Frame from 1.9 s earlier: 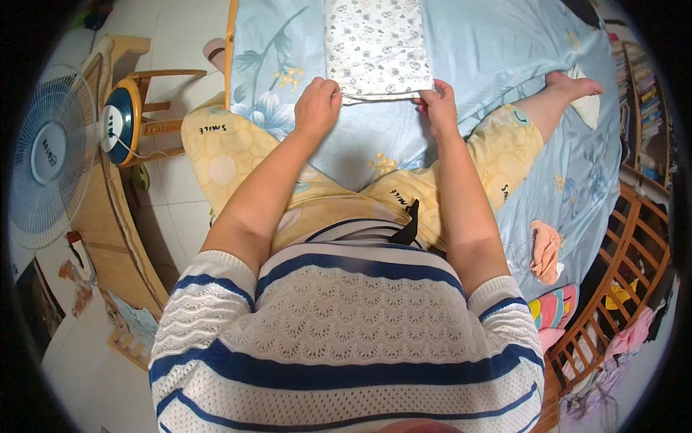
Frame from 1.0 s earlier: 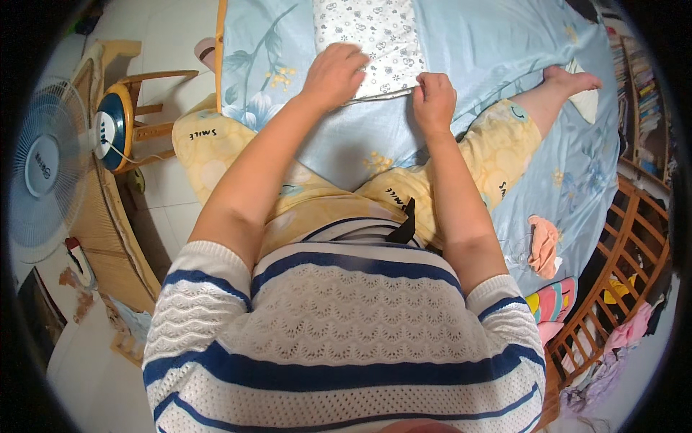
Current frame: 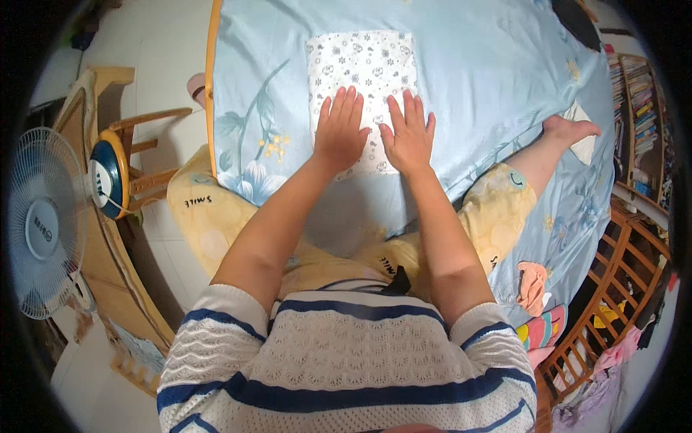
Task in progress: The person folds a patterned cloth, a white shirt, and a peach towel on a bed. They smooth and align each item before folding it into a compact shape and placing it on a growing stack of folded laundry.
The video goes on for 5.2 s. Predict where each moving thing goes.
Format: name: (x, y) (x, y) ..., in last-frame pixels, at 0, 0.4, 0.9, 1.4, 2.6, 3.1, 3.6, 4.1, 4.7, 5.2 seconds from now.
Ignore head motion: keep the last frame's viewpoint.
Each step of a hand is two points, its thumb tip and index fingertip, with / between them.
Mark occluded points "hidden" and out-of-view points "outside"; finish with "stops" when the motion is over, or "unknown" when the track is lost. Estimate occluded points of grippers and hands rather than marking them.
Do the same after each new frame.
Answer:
white patterned cloth: (364, 95) (364, 95) (364, 95) (364, 95) (358, 100) (337, 118) (324, 116) (328, 124) stops
left hand: (367, 130)/(360, 98) (349, 69)/(350, 41) (374, 81)/(386, 59) (333, 94)/(334, 67) (331, 119)/(313, 117) (283, 116)/(274, 99) (305, 154)/(286, 128) (310, 164)/(294, 134) (310, 162)/(293, 131) (285, 47)/(278, 42)
right hand: (383, 125)/(393, 99) (385, 124)/(398, 95) (393, 124)/(408, 99) (392, 124)/(407, 99) (392, 121)/(406, 97) (351, 161)/(351, 156) (321, 154)/(318, 145) (367, 111)/(373, 80) (425, 120)/(439, 100) (433, 127)/(445, 107)

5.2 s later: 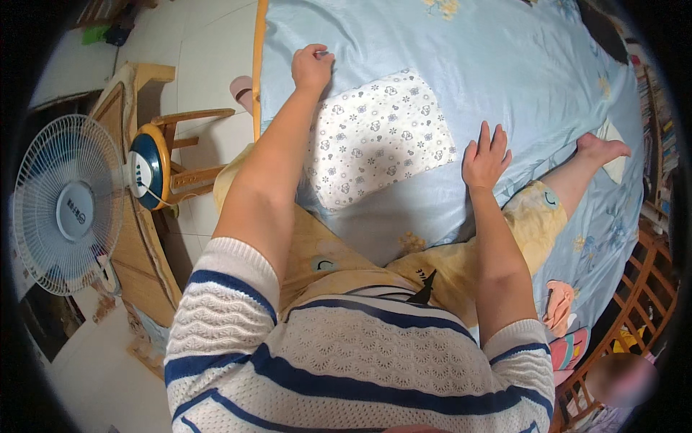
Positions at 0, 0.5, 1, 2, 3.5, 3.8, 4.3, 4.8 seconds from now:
white patterned cloth: (376, 136) (376, 136) (376, 136) (376, 130) (389, 113) (403, 112) (406, 110) (405, 60)
left hand: (332, 57)/(326, 51) (333, 53)/(327, 52) (217, 127)/(215, 129) (325, 174)/(327, 162) (296, 144)/(305, 132) (307, 136)/(316, 126) (349, 161)/(351, 147) (302, 51)/(317, 44)
right hand: (474, 143)/(486, 124) (473, 144)/(486, 123) (473, 142)/(488, 123) (443, 143)/(436, 135) (480, 115)/(478, 105) (496, 129)/(494, 121) (463, 157)/(460, 152) (506, 84)/(494, 77)

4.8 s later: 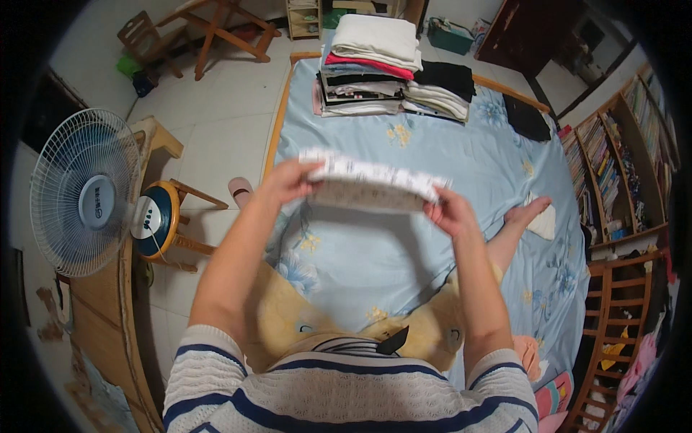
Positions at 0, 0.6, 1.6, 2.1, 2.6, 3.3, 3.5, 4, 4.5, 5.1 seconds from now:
white patterned cloth: (373, 181) (400, 62) stops
white long-sleeved shirt: (543, 222) (543, 222) (564, 236) (548, 228) (475, 256) (377, 254) (377, 254) (360, 268) (387, 270) (430, 249)
left hand: (320, 162)/(327, 160) (333, 125)/(326, 115) (377, 231)/(378, 212) (429, 248)/(430, 218) (402, 235)/(406, 227) (329, 272)/(328, 264) (359, 299)/(360, 297) (328, 224)/(337, 221) (365, 290)/(369, 284) (319, 187)/(323, 169)
right hand: (435, 185)/(428, 183) (486, 126)/(485, 122) (586, 229)/(583, 229) (616, 207)/(615, 206) (579, 217)/(576, 214) (413, 293)/(418, 283) (392, 308)/(394, 305) (369, 308)/(362, 304) (374, 292)/(372, 294) (514, 269)/(503, 255)

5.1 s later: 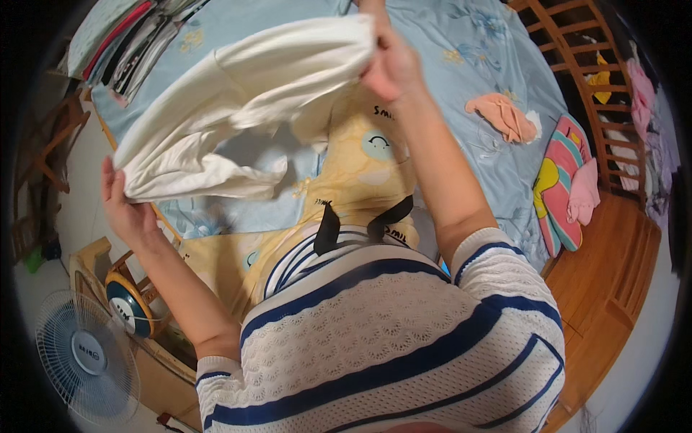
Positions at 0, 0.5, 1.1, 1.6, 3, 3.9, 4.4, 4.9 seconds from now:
white long-sleeved shirt: (238, 97) (271, 170) (152, 115) (177, 255) (208, 88) (260, 134) (268, 134) (253, 135)
left hand: (123, 171)/(118, 154) (191, 226)/(191, 206) (97, 261)/(65, 216) (97, 320)/(65, 272) (194, 182)/(193, 172) (239, 176)/(223, 166) (229, 152)/(224, 148) (202, 157)/(199, 152)
right hand: (369, 26)/(343, 25) (358, 156)/(346, 146) (333, 41)/outside outside (307, 110)/(306, 111) (320, 98)/(314, 83) (303, 64)/(303, 48) (310, 66)/(310, 66)

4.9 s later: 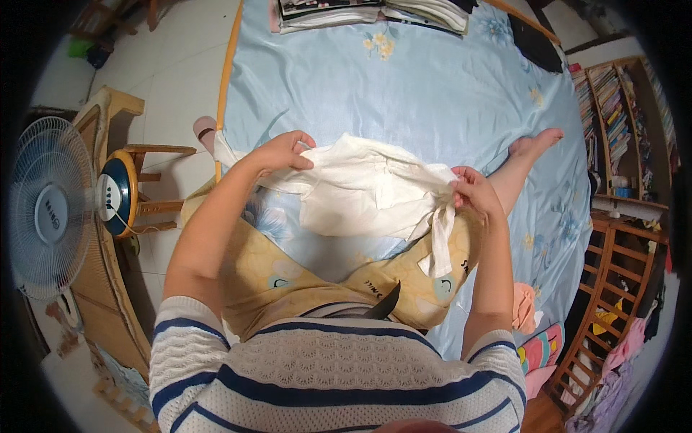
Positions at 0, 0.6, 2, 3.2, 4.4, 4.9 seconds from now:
white long-sleeved shirt: (368, 189) (475, 38) (352, 166) (387, 118) (368, 140) (360, 140)
left hand: (313, 163)/(311, 151) outside (305, 123)/(305, 108) (347, 159)/(351, 132) (296, 126)/(280, 117) (265, 88)/(257, 89)
right hand: (452, 181)/(450, 178) (631, 121)/(629, 110) (423, 135)/(437, 134) (444, 179)/(446, 159) (462, 164)/(471, 157) (468, 167)/(472, 165)

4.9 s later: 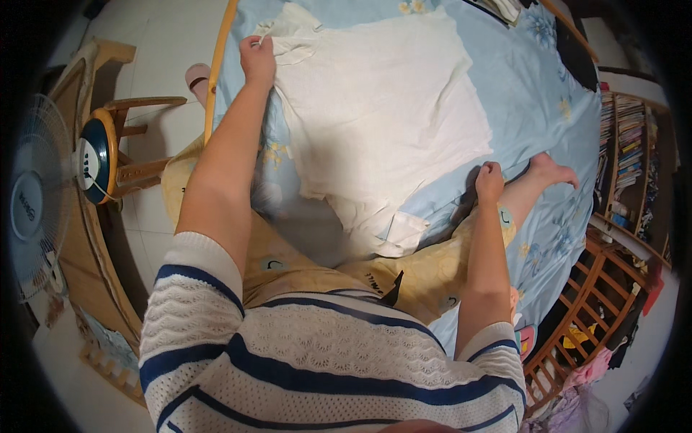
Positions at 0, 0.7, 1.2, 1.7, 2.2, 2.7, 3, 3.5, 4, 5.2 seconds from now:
white long-sleeved shirt: (376, 114) (385, 115) (394, 118) (384, 120) (386, 118) (386, 118) (384, 118) (387, 117) (386, 118) (382, 128)
left hand: (273, 39)/(263, 40) (342, 184)/(355, 155) (349, 229)/(363, 216) (346, 231)/(348, 230) (348, 224)/(349, 223) (348, 222)/(349, 221) (348, 222)/(349, 220) (348, 222)/(350, 220) (343, 235)/(348, 230) (313, 20)/(314, 11)
right hand: (484, 162)/(488, 161) (468, 165)/(480, 149) (370, 229)/(374, 219) (366, 245)/(366, 234) (364, 236)/(364, 226) (364, 235)/(365, 224) (363, 235)/(365, 226) (365, 236)/(364, 226) (364, 244)/(362, 238) (347, 171)/(346, 143)

